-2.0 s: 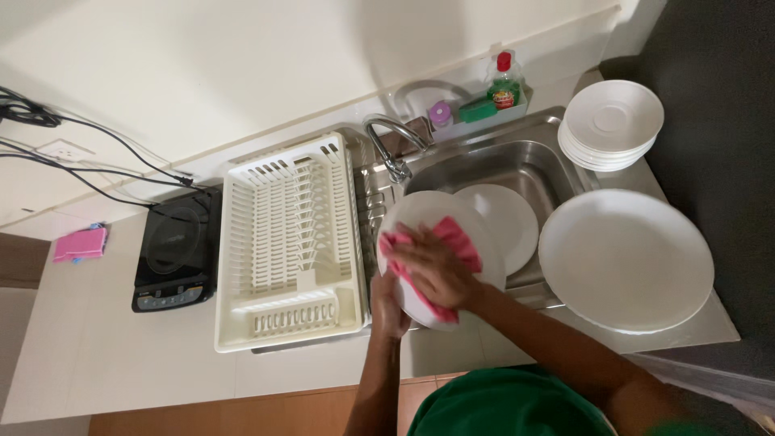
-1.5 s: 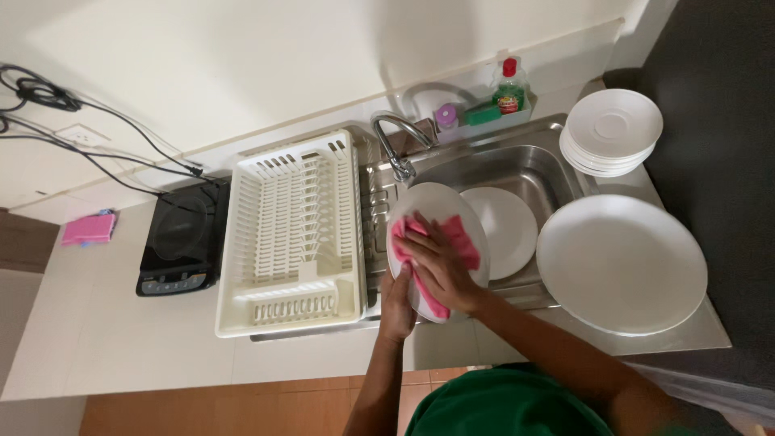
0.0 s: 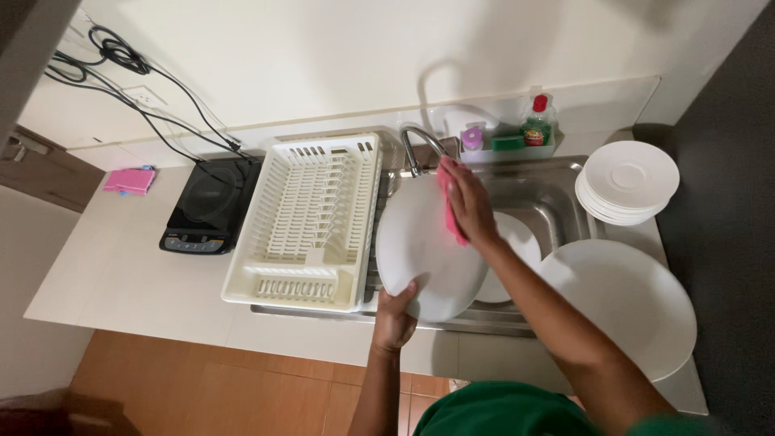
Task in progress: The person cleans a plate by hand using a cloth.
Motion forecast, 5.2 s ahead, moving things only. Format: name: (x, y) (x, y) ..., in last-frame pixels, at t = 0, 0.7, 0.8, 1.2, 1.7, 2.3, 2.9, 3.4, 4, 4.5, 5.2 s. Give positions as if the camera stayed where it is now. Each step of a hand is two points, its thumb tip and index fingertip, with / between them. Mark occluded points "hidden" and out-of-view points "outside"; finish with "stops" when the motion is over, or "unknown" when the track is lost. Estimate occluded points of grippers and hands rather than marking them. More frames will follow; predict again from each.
large white plate: (431, 248) (394, 250) (395, 251) (419, 258) (444, 270) (447, 266) (440, 261) (431, 276) (438, 275) (441, 284) (391, 263)
pink cloth: (451, 206) (443, 252) (432, 283) (448, 238) (446, 232) (461, 234) (491, 227) (492, 266) (463, 243) (448, 262) (470, 321)
left hand: (417, 285)/(418, 268) (367, 281)/(373, 270) (367, 280)/(373, 271) (395, 282)/(400, 273) (418, 289)/(424, 282) (421, 288)/(426, 277) (402, 281)/(430, 280) (384, 299)/(368, 268) (387, 283)/(375, 259) (398, 288)/(382, 260) (331, 276)/(320, 254)
right hand: (447, 186)/(439, 163) (440, 245)/(436, 218) (422, 292)/(411, 266) (439, 220)/(433, 197) (419, 218)/(410, 200) (441, 223)/(439, 201) (503, 199)/(485, 220) (478, 264)/(474, 259) (432, 250)/(420, 220) (416, 276)/(408, 247) (464, 312)/(461, 304)

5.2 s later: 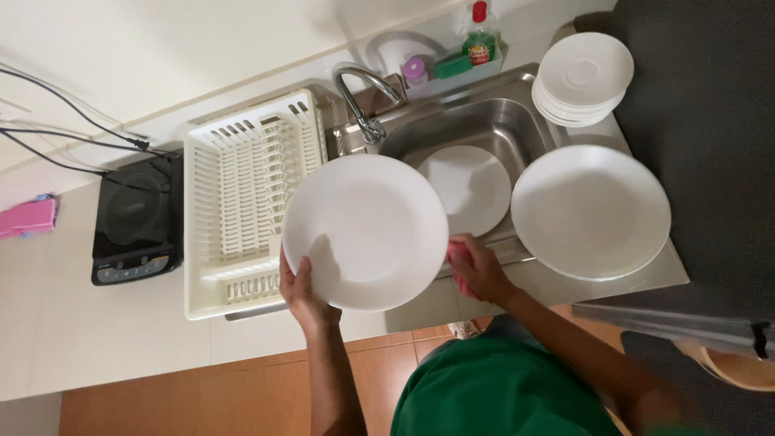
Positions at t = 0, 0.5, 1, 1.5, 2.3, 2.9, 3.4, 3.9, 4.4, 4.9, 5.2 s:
large white plate: (364, 231) (415, 230) (553, 228) (579, 219) (587, 216) stops
white plate: (465, 191) (465, 191) (465, 191) (465, 191) (465, 191) (465, 191) (465, 191) (467, 182) (446, 178) (411, 190) (409, 197)
pink cloth: (460, 266) (472, 291) (472, 291) (472, 291) (472, 291) (472, 291) (472, 291) (472, 291) (472, 291) (459, 277) (457, 277)
left hand: (303, 265)/(283, 244) (349, 244)/(335, 222) (490, 209)/(483, 186) (518, 194)/(516, 173) (523, 192)/(524, 169) (505, 184)/(502, 177) (436, 208)/(406, 198) (444, 209)/(415, 202) (417, 192)/(411, 178) (393, 202)/(380, 174) (390, 209)/(375, 180)
right hand: (452, 260)/(447, 252) (508, 260)/(501, 244) (610, 264)/(627, 248) (624, 263)/(645, 252) (634, 263)/(660, 245) (644, 263)/(657, 261) (671, 292)/(694, 289) (673, 312)/(696, 302) (522, 291)/(514, 279) (465, 274)/(460, 262) (467, 271)/(463, 260)

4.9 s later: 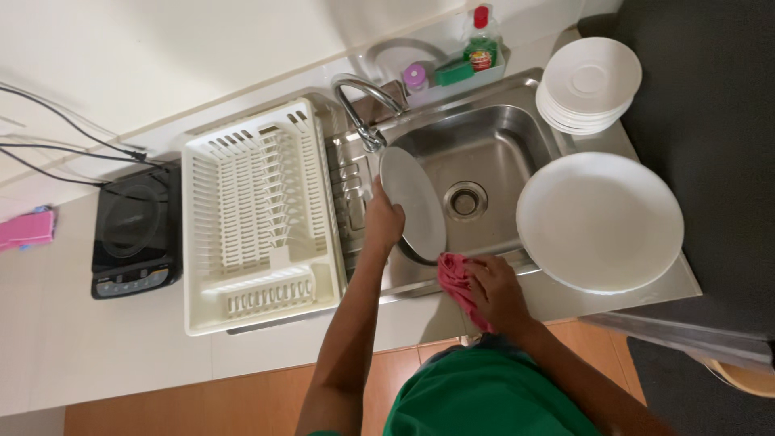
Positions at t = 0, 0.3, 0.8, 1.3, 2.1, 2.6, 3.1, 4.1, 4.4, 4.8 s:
white plate: (413, 203) (411, 210) (409, 211) (395, 211) (416, 229) (422, 237) (427, 234) (430, 247) (430, 243) (424, 235)
pink cloth: (463, 287) (461, 286) (461, 286) (461, 278) (429, 236) (397, 198) (415, 192) (361, 204) (375, 183) (372, 172)
left hand: (395, 211)/(381, 182) (391, 218)/(376, 189) (389, 219)/(370, 186) (370, 224)/(356, 196) (385, 256)/(380, 248) (392, 265)/(391, 252) (394, 260)/(396, 243) (399, 278)/(395, 257) (409, 279)/(409, 255) (415, 281)/(410, 258)
right hand: (469, 284)/(463, 272) (471, 281)/(466, 269) (463, 281)/(468, 277) (464, 276)/(468, 274) (439, 234)/(427, 243) (396, 213)/(390, 196) (402, 168)/(400, 149) (359, 215)/(353, 207) (370, 191)/(374, 197) (371, 173)/(382, 183)

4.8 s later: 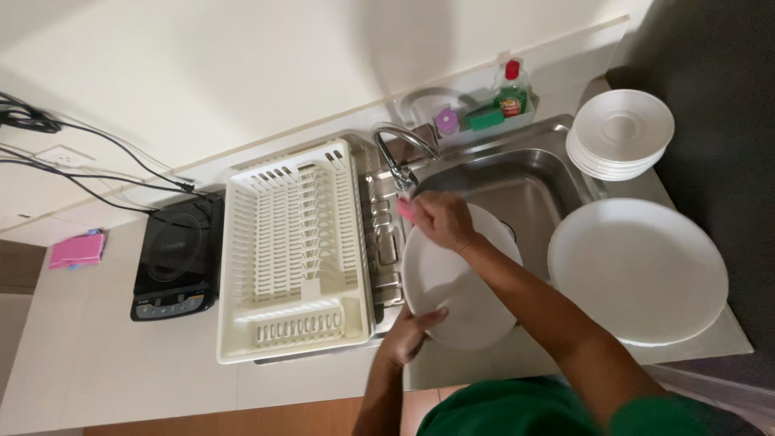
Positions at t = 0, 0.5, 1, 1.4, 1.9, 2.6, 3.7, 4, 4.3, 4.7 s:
white plate: (463, 276) (441, 260) (427, 259) (437, 257) (453, 269) (455, 283) (479, 287) stops
pink cloth: (409, 211) (458, 197) (454, 270) (435, 290) (436, 297) (432, 297) (460, 249) (455, 263) (450, 285) (450, 286)
left hand: (449, 321)/(443, 296) (427, 308)/(418, 284) (388, 284)/(390, 284) (406, 277)/(408, 269) (429, 287)/(433, 276) (415, 305)/(423, 291) (460, 319)/(454, 301) (456, 319)/(446, 297) stops
right hand: (409, 212)/(419, 222) (460, 198)/(465, 185) (450, 279)/(446, 275) (433, 305)/(428, 299) (428, 309)/(422, 304) (431, 310)/(423, 302) (452, 256)/(453, 252) (436, 253)/(439, 249) (429, 283)/(429, 277) (427, 282)/(429, 275)

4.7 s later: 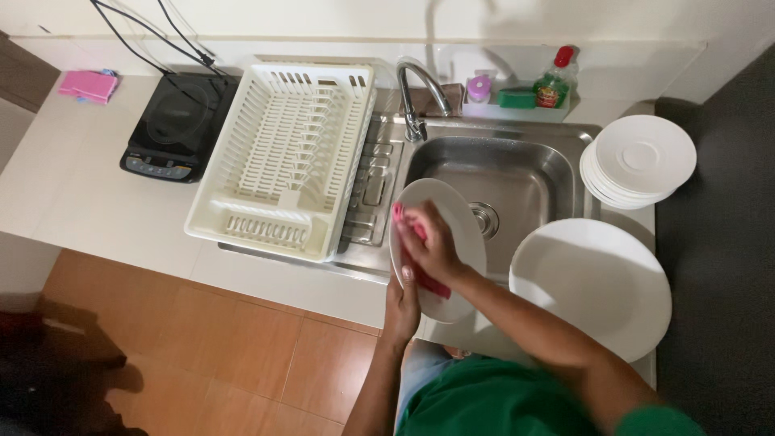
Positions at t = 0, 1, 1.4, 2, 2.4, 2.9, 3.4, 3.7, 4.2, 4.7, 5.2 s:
white plate: (437, 249) (427, 234) (430, 230) (412, 228) (428, 237) (400, 229) (410, 222) (427, 245) (416, 232) (448, 243) (447, 239)
pink cloth: (417, 242) (400, 244) (420, 188) (441, 186) (421, 186) (426, 238) (470, 185) (499, 223) (532, 214) (454, 203) (448, 213)
left hand: (410, 266)/(407, 247) (395, 259)/(388, 235) (402, 262)/(399, 237) (373, 253)/(375, 237) (387, 264)/(396, 245) (369, 252)/(364, 238) (335, 273)/(357, 257) (369, 269)/(373, 247) (363, 252)/(375, 244) (432, 264)/(441, 266) (434, 265)/(443, 265)
right hand: (397, 230)/(401, 224) (394, 254)/(392, 248) (403, 188)/(407, 182) (432, 190)/(432, 182) (408, 190)/(408, 188) (422, 249)/(420, 230) (456, 195)/(466, 180) (480, 224)/(484, 213) (529, 207)/(537, 192) (446, 179)/(447, 151) (443, 197)/(444, 190)

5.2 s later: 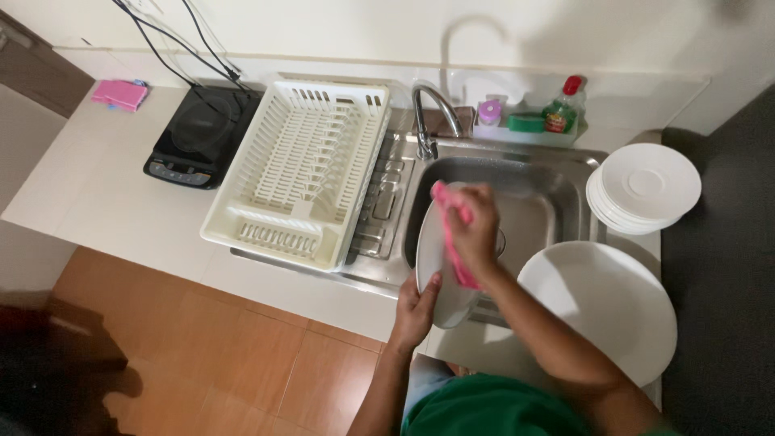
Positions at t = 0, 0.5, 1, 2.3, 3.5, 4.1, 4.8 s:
white plate: (452, 256) (459, 256) (461, 259) (440, 246) (442, 252) (409, 236) (434, 252)
pink cloth: (454, 230) (487, 211) (425, 240) (466, 224) (445, 230) (459, 269) (432, 258)
left hand: (439, 280)/(447, 281) (452, 303)/(459, 297) (451, 288)/(458, 285) (420, 275)/(430, 271) (437, 276)/(446, 274) (377, 258)/(384, 252) (424, 277)/(432, 272)
right hand: (450, 215)/(451, 208) (483, 175)/(476, 181) (411, 251)/(431, 251) (459, 179)/(456, 178) (434, 195)/(436, 193) (458, 241)/(458, 243) (407, 247)/(405, 242)

